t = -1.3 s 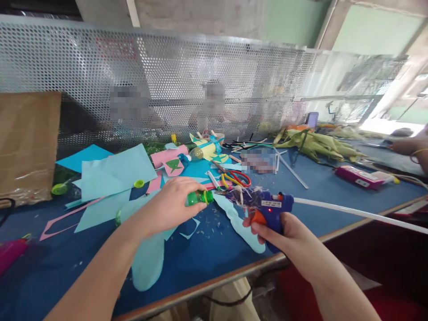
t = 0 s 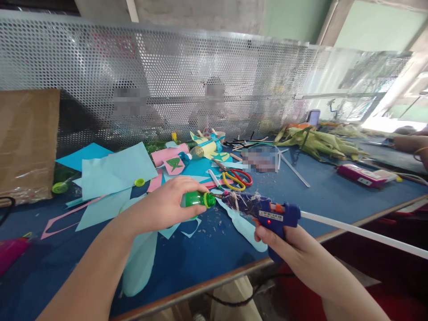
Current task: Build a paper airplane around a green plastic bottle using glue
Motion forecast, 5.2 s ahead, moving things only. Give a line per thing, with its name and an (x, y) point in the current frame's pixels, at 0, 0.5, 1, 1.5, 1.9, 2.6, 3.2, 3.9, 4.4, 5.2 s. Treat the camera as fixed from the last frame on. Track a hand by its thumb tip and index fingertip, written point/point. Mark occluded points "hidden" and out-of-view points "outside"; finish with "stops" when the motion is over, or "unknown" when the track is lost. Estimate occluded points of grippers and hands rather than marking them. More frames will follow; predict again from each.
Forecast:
right hand: (255, 226)/(256, 239) (252, 223)/(254, 236) (253, 222)/(253, 233) (253, 221)/(254, 233) (253, 225)/(257, 240) (253, 224)/(259, 242) stops

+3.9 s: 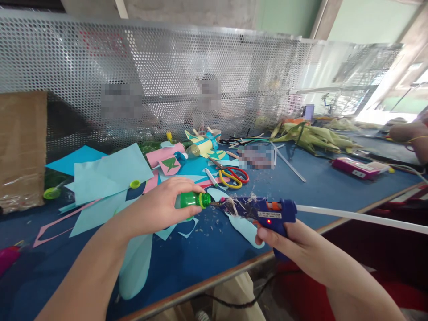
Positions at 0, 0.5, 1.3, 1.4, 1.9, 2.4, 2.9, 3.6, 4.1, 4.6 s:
light blue paper propeller: (235, 219) (235, 219) (235, 219) (235, 219) (235, 219) (235, 219) (231, 214) (213, 195) (208, 193) (205, 196)
dark blue hot glue gun: (265, 210) (264, 207) (265, 208) (265, 207) (282, 184) (282, 183) (283, 191) stops
right hand: (257, 229)/(258, 240) (254, 225)/(257, 240) (255, 226)/(257, 241) (255, 224)/(256, 239) (268, 192)/(267, 202) (276, 185)/(293, 201) (236, 216)/(235, 208) (226, 198)/(219, 196) (221, 199)/(213, 196) (214, 203)/(208, 198)

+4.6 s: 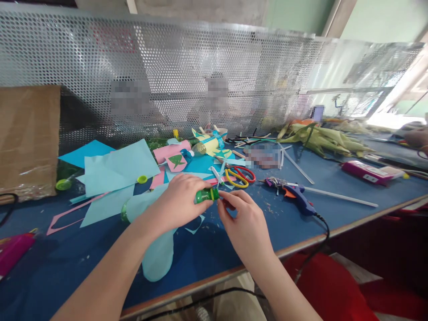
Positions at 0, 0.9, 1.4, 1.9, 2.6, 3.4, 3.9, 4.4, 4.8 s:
light blue paper propeller: (219, 191) (218, 197) (214, 196) (214, 194) (213, 193) (211, 195) stops
left hand: (210, 201)/(213, 187) (211, 203)/(215, 191) (210, 200)/(212, 189) (211, 197)/(213, 189) (210, 196)/(213, 188) (209, 196)/(211, 190) (209, 199)/(209, 194) (210, 201)/(209, 200) (210, 198)/(210, 194)
right hand: (222, 200)/(215, 194) (223, 206)/(215, 189) (215, 209)/(214, 188) (217, 210)/(216, 187) (219, 208)/(218, 185) (221, 203)/(215, 188) (223, 205)/(215, 193) stops

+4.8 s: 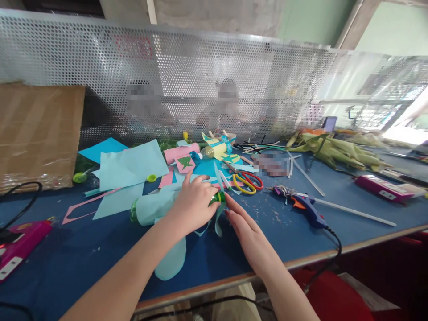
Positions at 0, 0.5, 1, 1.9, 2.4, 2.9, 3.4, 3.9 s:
green bottle with light blue paper wrap and wings: (169, 204) (169, 205) (171, 205) (168, 207) (167, 205) (170, 199) (187, 186) (198, 209)
light blue paper propeller: (224, 199) (225, 200) (228, 201) (224, 203) (222, 200) (224, 198) (227, 178) (194, 147)
left hand: (218, 201)/(218, 197) (220, 202)/(220, 198) (222, 203)/(224, 191) (215, 204)/(221, 195) (214, 200)/(220, 193) (216, 199)/(224, 190) (218, 183)/(218, 158) (187, 153)/(180, 125)
right hand: (230, 210)/(225, 195) (232, 207)/(227, 195) (230, 207)/(230, 195) (226, 210)/(223, 198) (224, 213)/(220, 196) (229, 208)/(226, 193) (238, 183)/(226, 174) (215, 153)/(196, 142)

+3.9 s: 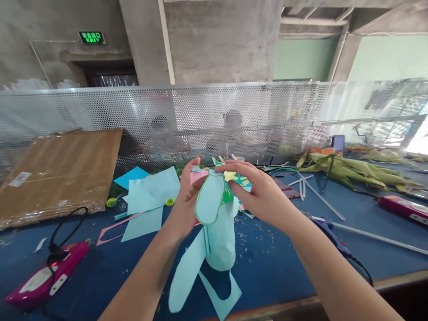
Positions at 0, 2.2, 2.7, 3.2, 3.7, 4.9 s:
light blue paper propeller: (214, 177) (209, 166) (205, 163) stops
dark blue hot glue gun: (326, 232) hidden (284, 217) (262, 217) (268, 217) (268, 221)
left hand: (210, 183)/(203, 160) (207, 175)/(208, 187) (202, 174)/(205, 190) (203, 175)/(208, 189) (207, 177)/(210, 191) (208, 179)/(210, 193)

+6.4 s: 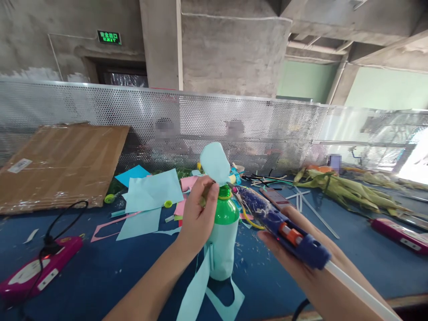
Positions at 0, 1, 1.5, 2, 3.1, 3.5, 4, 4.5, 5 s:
light blue paper propeller: (217, 169) (218, 177) (218, 185) (224, 189) (223, 190) (224, 189) (225, 187) (224, 188) (223, 191)
dark blue hot glue gun: (282, 228) (325, 224) (322, 230) (313, 230) (315, 231) (314, 232) (312, 239) (311, 244) (311, 244)
left hand: (217, 186)/(220, 196) (215, 186)/(221, 187) (210, 185)/(219, 189) (213, 190)/(226, 188) (218, 188)/(230, 188) (216, 187)/(229, 186) (220, 187)/(231, 183) (220, 188)/(229, 180) (215, 195)/(215, 180)
right hand: (262, 229)/(276, 240) (305, 221)/(299, 224) (303, 231)/(302, 238) (299, 231)/(300, 245) (303, 230)/(307, 248) (300, 231)/(305, 243) (301, 239)/(315, 256) (293, 214)/(294, 218) (244, 204)/(217, 190)

